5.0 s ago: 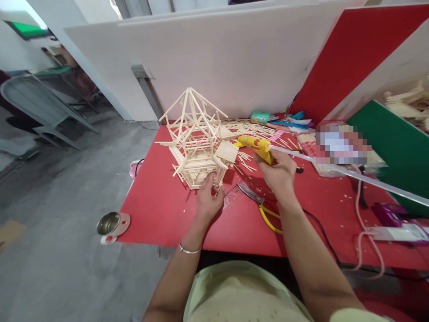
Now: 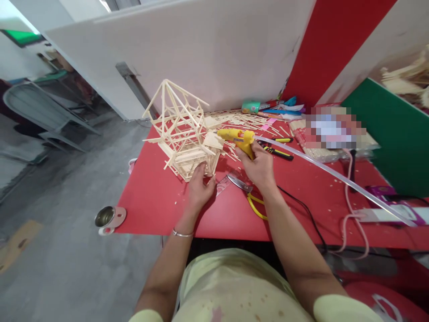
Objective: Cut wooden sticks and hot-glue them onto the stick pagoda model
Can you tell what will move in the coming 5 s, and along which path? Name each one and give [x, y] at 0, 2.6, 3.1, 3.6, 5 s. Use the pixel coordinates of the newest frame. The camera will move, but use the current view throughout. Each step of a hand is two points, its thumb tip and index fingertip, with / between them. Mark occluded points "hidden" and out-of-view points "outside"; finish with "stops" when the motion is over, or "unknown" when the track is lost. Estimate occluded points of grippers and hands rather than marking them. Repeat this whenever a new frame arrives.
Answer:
wooden stick pagoda model: [181, 136] hidden hidden [192, 132] hidden
yellow hot glue gun: [239, 139] [240, 139] [242, 138] [243, 136] [242, 119]
right hand: [238, 150]/[239, 149] [240, 148]/[239, 145] [241, 148]/[242, 149] [240, 145]/[240, 148] [243, 129]/[243, 132]

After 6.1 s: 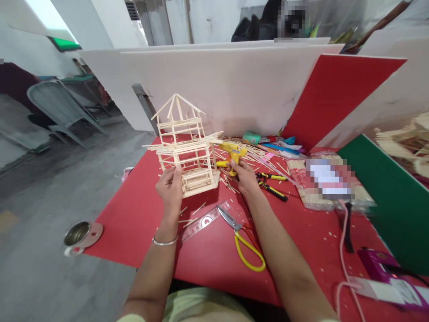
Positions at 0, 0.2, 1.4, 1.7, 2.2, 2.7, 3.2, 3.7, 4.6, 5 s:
wooden stick pagoda model: [184, 148] [184, 148] [183, 150] [183, 149] [182, 150] [183, 150] [183, 150] [181, 150] [192, 152] [194, 154]
yellow hot glue gun: [233, 151] [233, 151] [229, 154] [229, 155] [233, 159] [226, 160] [233, 156] [248, 151] [242, 154] [243, 158]
left hand: [179, 168]/[183, 175] [179, 168]/[183, 174] [175, 170]/[179, 175] [174, 170]/[179, 175] [175, 170]/[180, 176] [177, 171]/[182, 178] [179, 171]/[182, 180] [170, 170]/[171, 176] [167, 173]/[170, 181] [169, 174]/[171, 181]
right hand: [231, 161]/[232, 162] [230, 161]/[231, 163] [229, 164]/[227, 163] [232, 166]/[229, 164] [234, 174]/[234, 168] [229, 173]/[229, 167] [232, 168]/[234, 166] [249, 160]/[248, 165] stops

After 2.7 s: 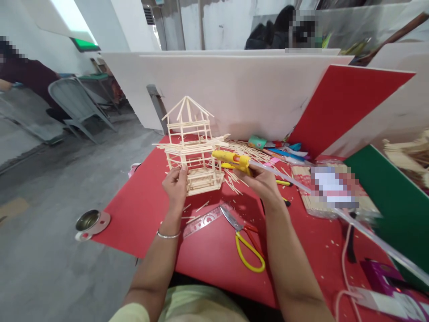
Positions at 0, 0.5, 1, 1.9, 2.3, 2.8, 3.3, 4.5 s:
wooden stick pagoda model: [192, 148] [192, 148] [190, 149] [200, 151] [202, 153] [202, 151] [195, 149] [195, 153]
yellow hot glue gun: [233, 160] [240, 157] [255, 153] [249, 156] [249, 159] [249, 157] [249, 151] [270, 145]
left hand: [186, 168]/[189, 175] [187, 168]/[189, 177] [179, 167]/[179, 172] [176, 169]/[178, 177] [177, 169]/[179, 177] [178, 169]/[180, 177] [169, 168]/[172, 174] [172, 169]/[174, 176]
right hand: [235, 173]/[236, 167] [238, 168]/[240, 167] [255, 161]/[254, 167] [252, 160]/[250, 166] [254, 161]/[251, 167] [250, 159]/[251, 165] [252, 158]/[252, 162] [271, 157]/[266, 161]

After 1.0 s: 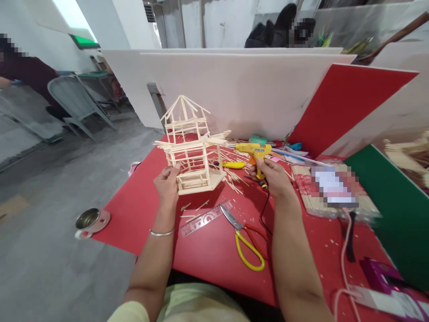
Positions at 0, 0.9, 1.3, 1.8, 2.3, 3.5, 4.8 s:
wooden stick pagoda model: [190, 148] [201, 150] [203, 152] [202, 150] [195, 148] [195, 152] [197, 154]
yellow hot glue gun: [255, 152] [249, 155] [250, 158] [250, 156] [249, 150] [271, 143] [253, 153]
left hand: [179, 166]/[179, 171] [177, 168]/[178, 176] [177, 168]/[179, 176] [178, 168]/[180, 176] [169, 166]/[172, 173] [172, 167]/[174, 175] [174, 168]/[176, 177]
right hand: [255, 160]/[254, 166] [252, 159]/[250, 165] [254, 160]/[251, 166] [250, 158]/[252, 164] [252, 157]/[252, 161] [272, 156]/[267, 160] [256, 165]/[256, 163]

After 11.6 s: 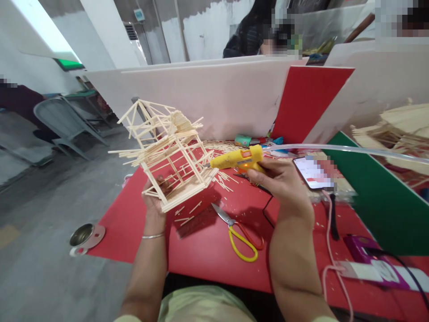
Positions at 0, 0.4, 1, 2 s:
wooden stick pagoda model: [168, 154] [170, 153] [161, 160] [177, 164]
yellow hot glue gun: [240, 158] [232, 159] [219, 165] [200, 192]
left hand: [151, 179]/[160, 182] [150, 179]/[158, 181] [160, 181]/[164, 190] [183, 190]/[187, 195]
right hand: [248, 173]/[248, 171] [238, 174]/[239, 170] [225, 182]/[227, 175] [199, 209]/[205, 206]

